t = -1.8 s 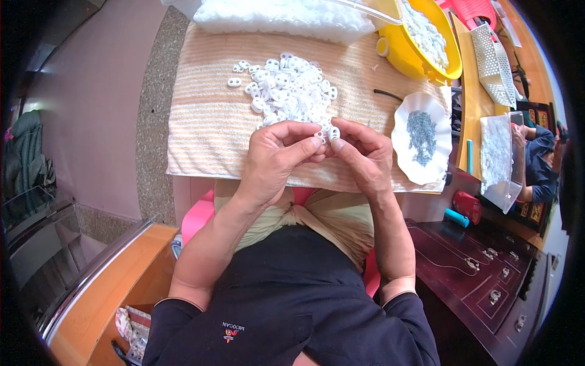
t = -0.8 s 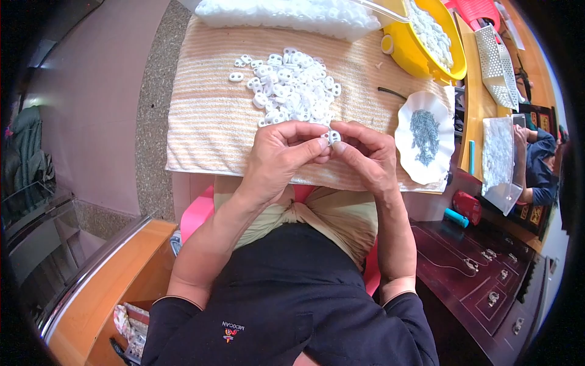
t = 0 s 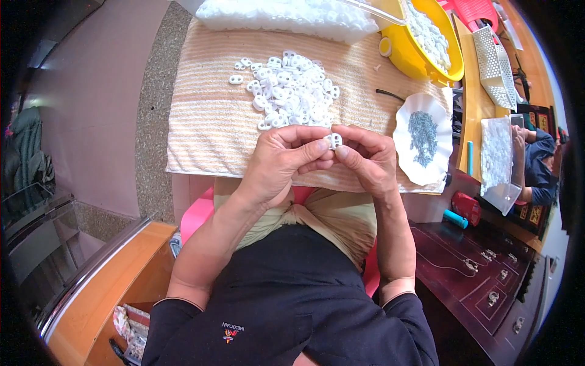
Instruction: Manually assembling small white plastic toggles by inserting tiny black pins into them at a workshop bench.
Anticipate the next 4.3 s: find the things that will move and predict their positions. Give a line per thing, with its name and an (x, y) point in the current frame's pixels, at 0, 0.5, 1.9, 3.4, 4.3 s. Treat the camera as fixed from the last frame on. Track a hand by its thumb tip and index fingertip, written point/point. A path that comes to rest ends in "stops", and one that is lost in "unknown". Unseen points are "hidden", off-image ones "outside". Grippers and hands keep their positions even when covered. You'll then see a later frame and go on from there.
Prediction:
white two-hole toggle housing: (336, 141) (337, 144) (339, 144) (429, 67) hidden
right hand: (339, 152)/(333, 128) (339, 154)/(333, 130) (341, 152)/(336, 131) (424, 75)/(424, 71) (377, 127)/(378, 122)

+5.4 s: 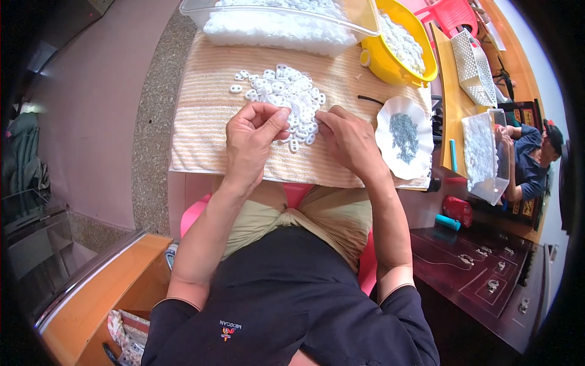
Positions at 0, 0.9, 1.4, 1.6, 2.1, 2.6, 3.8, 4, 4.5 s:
small white toggle insert: hidden (316, 129) (315, 132) (317, 138) stops
left hand: (285, 111)/(283, 111) (312, 134)/(315, 131) (311, 139)/(311, 130) (313, 141)/(314, 133) (316, 144)/(315, 140) (313, 140)/(314, 137) (315, 143)/(316, 136) stops
right hand: (326, 127)/(322, 117) (324, 137)/(323, 130) (327, 140)/(326, 135) (327, 141)/(325, 137) (325, 147)/(326, 146) (327, 145)/(323, 140) stops

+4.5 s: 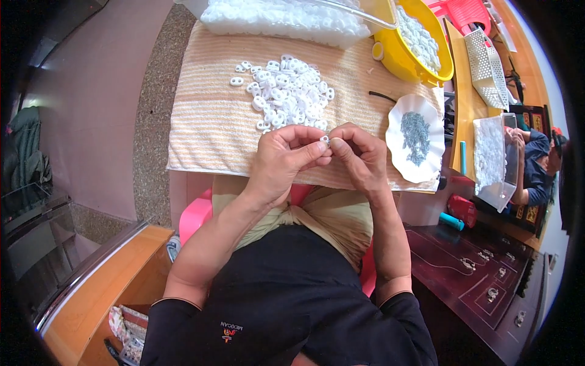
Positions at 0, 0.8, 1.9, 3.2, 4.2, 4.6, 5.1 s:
small white toggle insert: (324, 140) (324, 138) (296, 114) (304, 120) (314, 130) stops
white two-hole toggle housing: hidden hidden hidden (335, 120) (324, 134) (325, 137) (330, 135)
left hand: (322, 144)/(324, 136) (321, 141)/(322, 133) (292, 118)/(293, 110) (299, 122)/(299, 116) (308, 132)/(309, 123) unknown
right hand: (333, 142)/(329, 141) (336, 139)/(327, 133) (333, 130)/(332, 120) (331, 125)/(329, 117) (329, 138)/(327, 131) (329, 144)/(326, 133) (333, 143)/(327, 128)

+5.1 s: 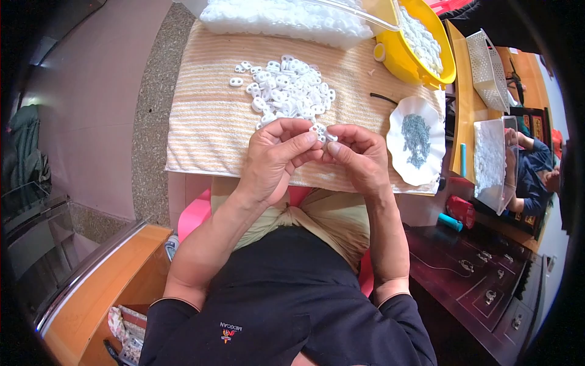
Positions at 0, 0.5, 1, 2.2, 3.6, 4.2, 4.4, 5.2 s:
small white toggle insert: (315, 133) (320, 136) (321, 137) (324, 142) (330, 150) hidden hidden hidden
white two-hole toggle housing: (331, 137) (336, 136) (336, 135) (331, 142) (332, 151) (340, 142) (360, 128) hidden
left hand: (308, 135)/(309, 125) (313, 137)/(313, 130) (315, 140)/(317, 132) (321, 145)/(322, 138) (324, 150)/(322, 151) (324, 142)/(326, 144) (321, 137)/(324, 138) (292, 113)/(295, 113)
right hand: (334, 145)/(327, 130) (338, 140)/(333, 126) (336, 144)/(333, 123) (332, 153)/(328, 132) (331, 163)/(327, 142) (338, 148)/(339, 143) (357, 134)/(360, 126) (343, 137)/(344, 126)

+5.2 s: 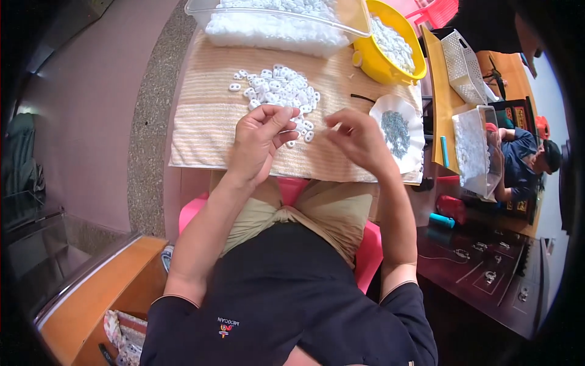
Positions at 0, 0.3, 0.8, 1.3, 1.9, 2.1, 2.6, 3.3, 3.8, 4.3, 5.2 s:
left hand: (285, 111)/(287, 111) (285, 112)/(287, 112) (285, 111)/(288, 112) (286, 112)/(289, 113) (307, 124)/(307, 123) (303, 124)/(306, 127) (311, 138)/(314, 137) (317, 143)/(317, 139) (318, 145)/(317, 141) unknown
right hand: (329, 133)/(330, 123) (314, 134)/(317, 123) (316, 130)/(319, 122) (308, 137)/(310, 133) (317, 130)/(317, 125) (315, 136)/(316, 129) (320, 146)/(316, 139) (395, 144)/(397, 136) (394, 141)/(394, 136) (395, 142)/(394, 135) (381, 142)/(387, 138)

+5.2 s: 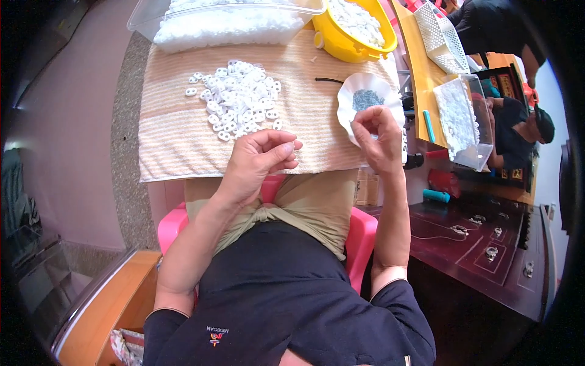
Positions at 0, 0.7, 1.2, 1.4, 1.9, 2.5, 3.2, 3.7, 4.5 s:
tiny dark metal spring pin: hidden (302, 145) (300, 144) (300, 143) (292, 137) stops
right hand: (355, 124)/(361, 120) (307, 148)/(317, 138) (305, 146)/(310, 140) (306, 143)/(309, 138) (297, 141)/(292, 139) (297, 139)/(293, 141) (300, 141)/(298, 143) (298, 142)/(300, 141) (299, 140)/(300, 137)

